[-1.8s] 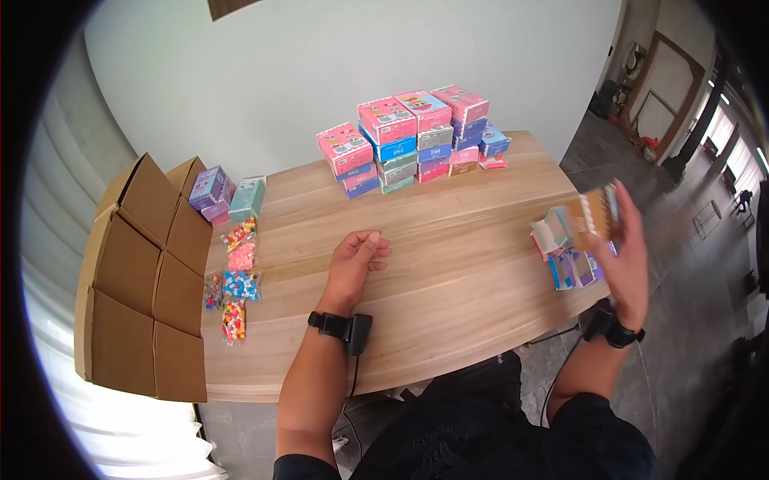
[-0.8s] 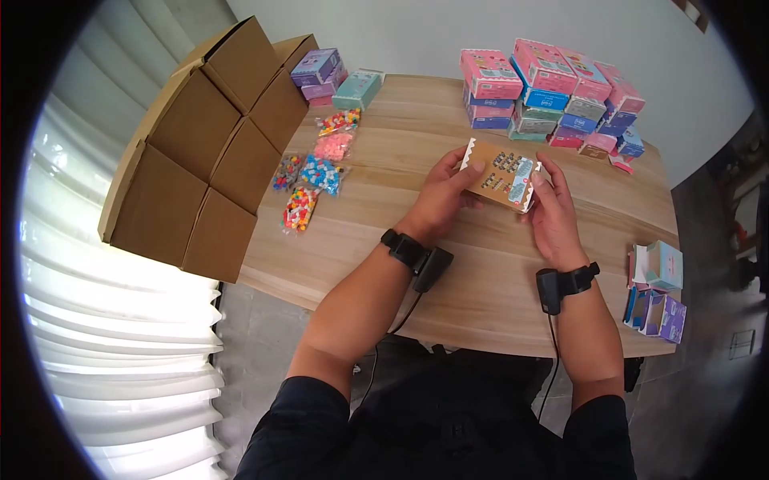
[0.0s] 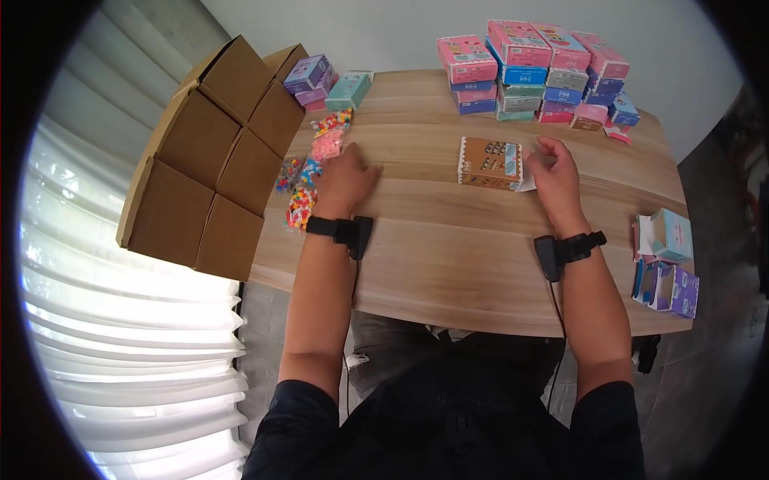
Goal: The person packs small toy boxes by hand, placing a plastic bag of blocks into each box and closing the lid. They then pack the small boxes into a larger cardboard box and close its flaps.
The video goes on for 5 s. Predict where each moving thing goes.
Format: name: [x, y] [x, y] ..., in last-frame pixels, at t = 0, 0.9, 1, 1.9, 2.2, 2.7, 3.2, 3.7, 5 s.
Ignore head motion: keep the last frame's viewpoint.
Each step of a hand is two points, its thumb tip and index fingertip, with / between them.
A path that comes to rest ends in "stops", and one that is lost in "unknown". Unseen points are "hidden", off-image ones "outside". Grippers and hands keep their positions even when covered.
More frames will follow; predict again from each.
brown toy box: [491, 162] [504, 169] [501, 168] [502, 168] [492, 156] [482, 148] [479, 147] [481, 153] [488, 151]
bag of blue and white blocks: [311, 173] [446, 170] [440, 165] [542, 137] [548, 135] [550, 146] [547, 151] [547, 170] hidden
left hand: [377, 169]/[352, 147] [448, 169]/[432, 142] [441, 158]/[422, 132] [487, 197]/[476, 136] [476, 187]/[466, 137] [465, 181]/[458, 130] [463, 178]/[454, 129] [462, 180]/[459, 131] [468, 179]/[462, 132]
right hand: [528, 153]/[540, 142] [528, 156]/[538, 145] [528, 157]/[536, 147] [554, 140]/[560, 134] [561, 137]/[566, 130] [563, 145]/[561, 132] [560, 147]/[557, 136] [555, 159]/[544, 148] [536, 154]/[531, 127]

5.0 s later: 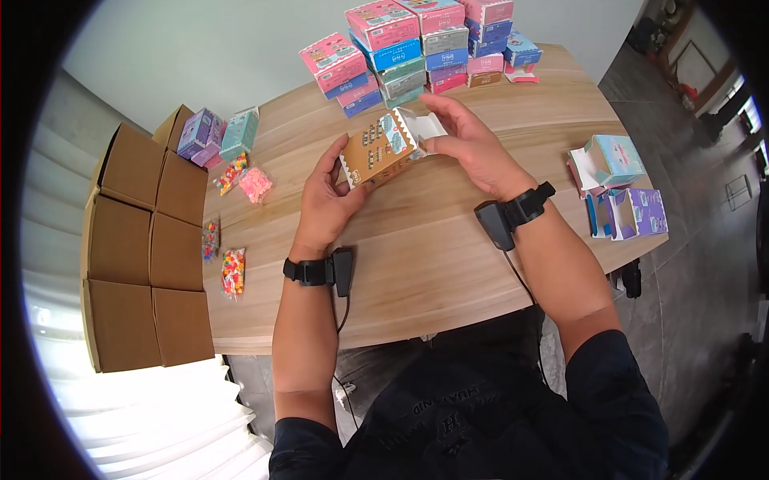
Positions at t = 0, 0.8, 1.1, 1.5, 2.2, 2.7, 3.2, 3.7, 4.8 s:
brown toy box: [379, 149] [382, 148] [386, 147] [393, 148] [390, 151] [541, 20] [527, 37] stops
purple toy box: [643, 212] [643, 212] [643, 212] [643, 212] [643, 212] [643, 212] [643, 212] [638, 215] [405, 172]
left hand: [368, 186]/[347, 139] [369, 185]/[347, 140] [370, 186]/[349, 137] [373, 188]/[352, 138] [346, 159]/[341, 130] [348, 155]/[352, 142] [354, 158]/[357, 143] [355, 158]/[359, 145] [269, 178]/[247, 170]
right hand: [429, 134]/[417, 106] [421, 126]/[415, 115] [425, 124]/[423, 122] [429, 127]/[431, 125] [428, 140]/[434, 137] [558, 30]/[554, 34] [552, 39]/[549, 44] [649, 210]/[674, 173] [428, 186]/[384, 136]

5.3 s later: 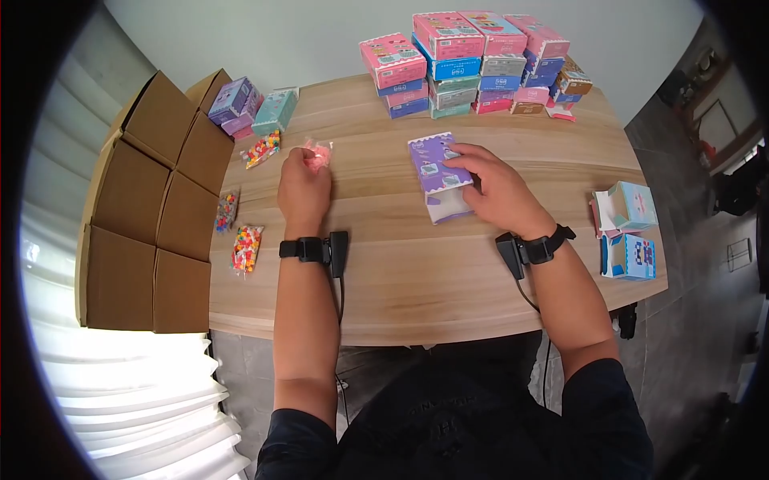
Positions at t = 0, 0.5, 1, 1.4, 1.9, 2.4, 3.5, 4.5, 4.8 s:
purple toy box: [439, 164] [430, 169] [419, 153] [419, 153] [436, 182] [428, 168] [424, 154] [432, 158] [429, 159]
bag of pink blocks: [317, 155] [379, 153] [425, 176] [457, 154] [469, 146] [493, 135] [500, 128] [480, 155] [482, 143]
left hand: [323, 165]/[309, 154] [364, 163]/[361, 136] [406, 188]/[408, 149] [390, 163]/[378, 136] [415, 200]/[396, 149] [411, 200]/[391, 144] [405, 185]/[383, 131] stops
right hand: [468, 186]/[451, 162] [474, 170]/[462, 155] [455, 169]/[444, 147] [481, 147]/[474, 130] [488, 146]/[488, 131] [510, 133]/[512, 118] [520, 130]/[519, 113] [500, 138]/[493, 123] [507, 136]/[501, 128]

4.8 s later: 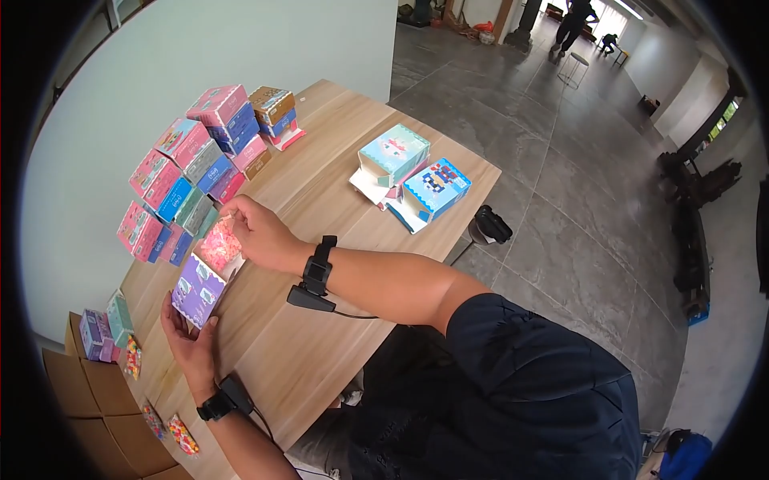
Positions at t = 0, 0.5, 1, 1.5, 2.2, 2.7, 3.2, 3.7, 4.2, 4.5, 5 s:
left hand: [211, 320]/[170, 291] [214, 320]/[174, 289] [214, 318]/[172, 292] [218, 319]/[176, 289] [219, 317]/[179, 289] [218, 319]/[178, 289] [221, 319]/[179, 289] [219, 318]/[178, 289] [211, 317]/[170, 285] [193, 313]/[188, 284] [200, 310]/[200, 292]
right hand: [234, 220]/[228, 217] [221, 263]/[226, 255] [218, 249]/[219, 243] [217, 245]/[214, 233] [227, 266]/[202, 234] [217, 271]/[198, 232] [215, 268]/[205, 239] [214, 261]/[205, 247] [211, 261]/[201, 250] [208, 268]/[201, 263] [209, 258]/[209, 249]

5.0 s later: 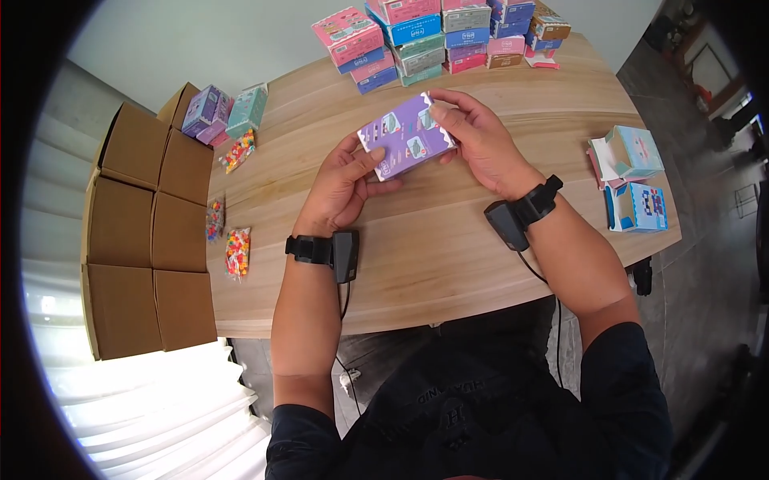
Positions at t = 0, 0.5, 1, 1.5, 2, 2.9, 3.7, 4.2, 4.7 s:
purple toy box: [406, 136] [412, 142] outside [552, 13] stops
bag of red, yellow and white blocks: [238, 252] [238, 252] [238, 252] [238, 252] [238, 252] [403, 169] [388, 184] [388, 184] [409, 176]
light teal toy box: [634, 151] [634, 151] [634, 151] [634, 151] [634, 151] [634, 151] [516, 127] [331, 131] [326, 118]
left hand: [378, 146]/[383, 130] [357, 135]/[378, 130] [355, 132]/[377, 129] [360, 133]/[378, 130] [335, 130]/[355, 125] [393, 185]/[390, 151] [352, 129]/[379, 131] [306, 127]/[322, 118] [305, 133]/[315, 125]
right hand: [439, 104]/[428, 96] [445, 114]/[429, 103] [587, 5]/[579, 8] outside/[580, 8] [423, 128]/[413, 132] [430, 129]/[427, 127] [520, 146]/[528, 61] [422, 140]/[414, 91] [431, 175]/[413, 148]

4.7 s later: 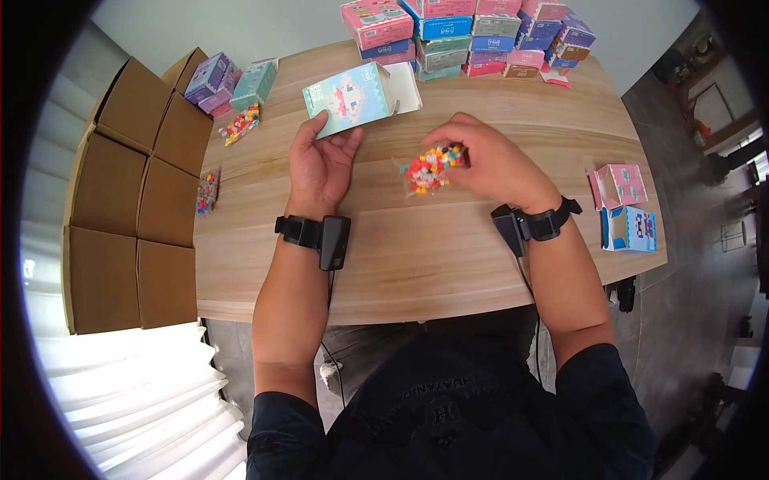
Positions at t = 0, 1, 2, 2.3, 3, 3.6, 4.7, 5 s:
bag of red, yellow and white blocks: [433, 168] [463, 115] [461, 114] [464, 123] hidden hidden hidden hidden
light teal toy box: [348, 100] [379, 111] [384, 110] [406, 118] [396, 109] [397, 108] [412, 112] [400, 118]
left hand: [321, 112]/[331, 106] [347, 115]/[360, 109] [353, 117]/[363, 109] [375, 123]/[378, 106] [363, 120]/[376, 111] [364, 120]/[376, 108] [383, 120]/[391, 117] [350, 107]/[361, 102]
right hand: [445, 171]/[431, 143] [469, 115]/[465, 89] [465, 115]/[465, 87] [458, 112]/[464, 92] [454, 118]/[463, 75] [444, 119]/[442, 94] [448, 112]/[453, 112] [433, 131]/[442, 138]

